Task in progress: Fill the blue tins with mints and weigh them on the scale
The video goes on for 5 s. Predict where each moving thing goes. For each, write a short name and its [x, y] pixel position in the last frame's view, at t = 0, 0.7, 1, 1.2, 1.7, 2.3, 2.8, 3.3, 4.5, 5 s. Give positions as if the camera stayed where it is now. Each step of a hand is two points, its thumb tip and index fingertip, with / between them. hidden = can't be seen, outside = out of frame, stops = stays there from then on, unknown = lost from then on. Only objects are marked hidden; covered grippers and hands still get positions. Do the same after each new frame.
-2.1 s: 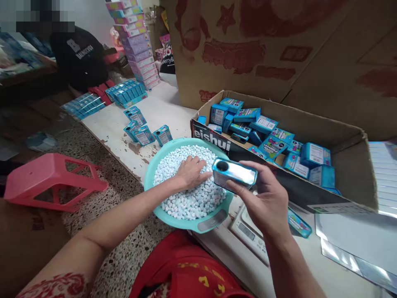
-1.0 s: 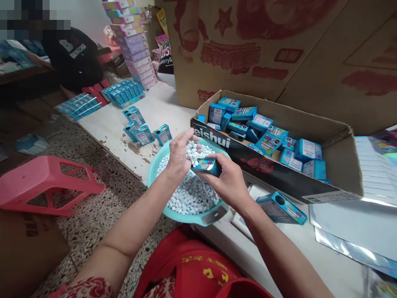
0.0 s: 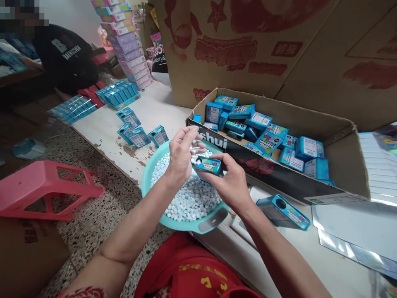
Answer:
blue mint tin: [208, 166] [207, 167] [210, 172] [345, 237] [344, 265] stops
blue mint tin: [283, 213] [283, 213] [283, 213] [283, 213] [283, 213] [237, 186] [215, 176] [285, 205] [282, 212] [284, 213]
left hand: [198, 128]/[197, 130] [201, 131]/[200, 135] [187, 129]/[189, 131] [204, 173]/[201, 172] unknown
right hand: [205, 172]/[208, 160] [204, 174]/[209, 164] [208, 180]/[216, 166] [321, 234]/[352, 225] [341, 262]/[387, 278] [234, 193]/[245, 180] [206, 181]/[215, 169] [285, 207]/[299, 202] outside [286, 220]/[304, 213]

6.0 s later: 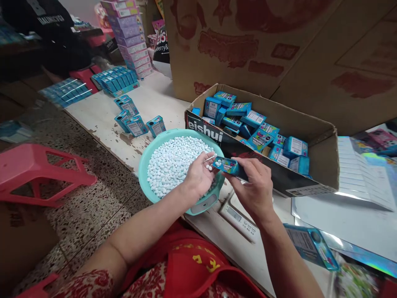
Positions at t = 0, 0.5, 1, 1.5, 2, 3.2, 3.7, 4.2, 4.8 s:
blue mint tin: [310, 245] [310, 245] [310, 245] [310, 245] [310, 245] [310, 237] [311, 247] [303, 243] [260, 200]
blue mint tin: [228, 167] [244, 172] [265, 197] [264, 197] [264, 197] [268, 198] [269, 198] [138, 124] [143, 137]
left hand: [205, 153]/[214, 153] [205, 152]/[210, 152] [205, 153]/[209, 151] [201, 153]/[206, 151] [206, 155]/[210, 153] [286, 191]/[273, 187] [262, 193]/[259, 195] [135, 121]/[129, 123] [172, 143]/[170, 146]
right hand: [227, 170]/[231, 160] [242, 176]/[251, 166] [268, 200]/[277, 197] [297, 225]/[305, 221] [308, 237]/[313, 237] [307, 241]/[307, 238] [306, 241]/[347, 252] [289, 235]/[303, 250] [255, 203]/[265, 196]

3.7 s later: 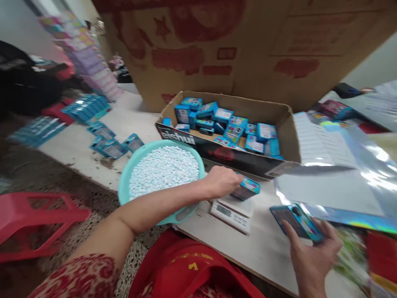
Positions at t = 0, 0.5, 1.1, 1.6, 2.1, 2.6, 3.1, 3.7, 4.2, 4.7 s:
blue mint tin: [296, 223] [290, 220] [243, 191] [244, 191] [245, 191] [186, 173] [185, 174] [207, 175] [243, 189] [243, 190]
blue mint tin: [246, 187] [107, 149] [119, 160] stops
left hand: [238, 184]/[235, 187] [102, 148]/[98, 151] [147, 159]/[146, 161] [174, 171]/[170, 175] [151, 153]/[154, 158] [154, 133]/[158, 151] [169, 137]/[169, 151] [163, 143]/[163, 154] [165, 174]/[165, 173] [166, 177]/[165, 177]
right hand: [286, 219]/[322, 219] [275, 217]/[289, 227] [235, 195]/[245, 186] [285, 206]/[293, 204] [240, 197]/[253, 188] [182, 180]/[186, 169] [180, 180]/[183, 170] [202, 178]/[208, 171] [240, 193]/[249, 186] [278, 200]/[273, 194]

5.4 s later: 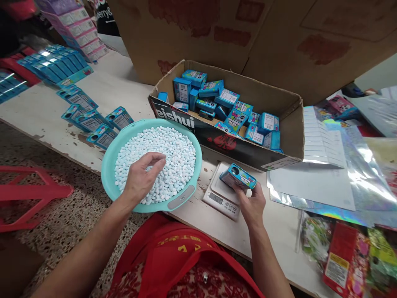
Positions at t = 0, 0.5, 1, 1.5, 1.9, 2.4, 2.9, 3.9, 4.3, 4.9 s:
blue mint tin: [238, 179] [194, 158] [206, 152] [103, 73] [107, 107] stops
blue mint tin: [163, 97] [163, 97] [163, 97] [163, 97] [163, 97] [168, 96] [176, 94] [205, 174] [193, 170] [163, 152]
left hand: [165, 160]/[165, 159] [163, 142]/[174, 142] [173, 153]/[173, 133] [104, 78]/[93, 59] [111, 97]/[105, 90] [171, 107]/[172, 100] [166, 85]/[166, 85] [162, 151]/[157, 149] [160, 141]/[156, 145] [139, 110]/[135, 117]
right hand: [235, 183]/[242, 180] [193, 164]/[194, 151] [202, 163]/[211, 151] [228, 160]/[233, 152] [254, 167]/[255, 166] [242, 164]/[243, 162] [228, 165]/[228, 162] [207, 163]/[213, 155] [185, 164]/[195, 153] [154, 159]/[160, 148]

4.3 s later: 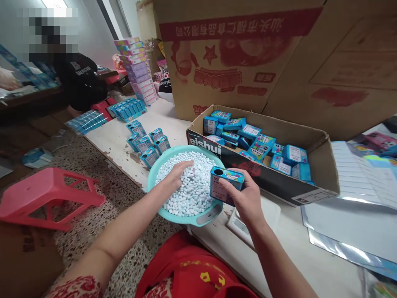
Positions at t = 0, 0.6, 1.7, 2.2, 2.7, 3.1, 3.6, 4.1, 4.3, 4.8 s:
blue mint tin: [226, 185] [201, 169] [199, 169] [202, 168] [226, 160] [212, 167] [197, 166] stops
left hand: [196, 161]/[192, 164] [191, 139]/[185, 143] [194, 137]/[191, 142] [189, 133]/[186, 137] unknown
right hand: [220, 179]/[227, 172] [193, 173]/[198, 166] [191, 173]/[196, 165] [195, 172]/[200, 163] [217, 161]/[226, 153] [204, 167]/[211, 160] [190, 170]/[195, 162] stops

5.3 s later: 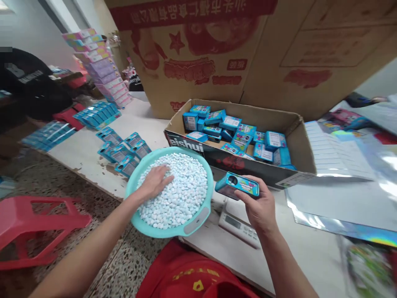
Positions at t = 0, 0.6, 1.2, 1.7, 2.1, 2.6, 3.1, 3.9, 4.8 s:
blue mint tin: [238, 187] [250, 194] [176, 169] [182, 170] [248, 192] [245, 200] stops
blue mint tin: [243, 137] [243, 137] [243, 137] [243, 137] [243, 137] [243, 137] [241, 135] [318, 251] [321, 257]
left hand: [175, 174]/[172, 171] [180, 170]/[177, 173] [149, 134]/[149, 145] [152, 135]/[152, 146] [176, 191]/[176, 176] [182, 186]/[186, 175] [180, 177]/[182, 168] [181, 175]/[182, 167] [169, 156]/[170, 160]
right hand: [232, 189]/[239, 178] [245, 193]/[253, 186] [169, 174]/[172, 164] [176, 178]/[183, 166] [244, 193]/[252, 186] [270, 153]/[275, 146] [239, 143]/[241, 139] [322, 244]/[323, 233] [315, 255]/[321, 240]

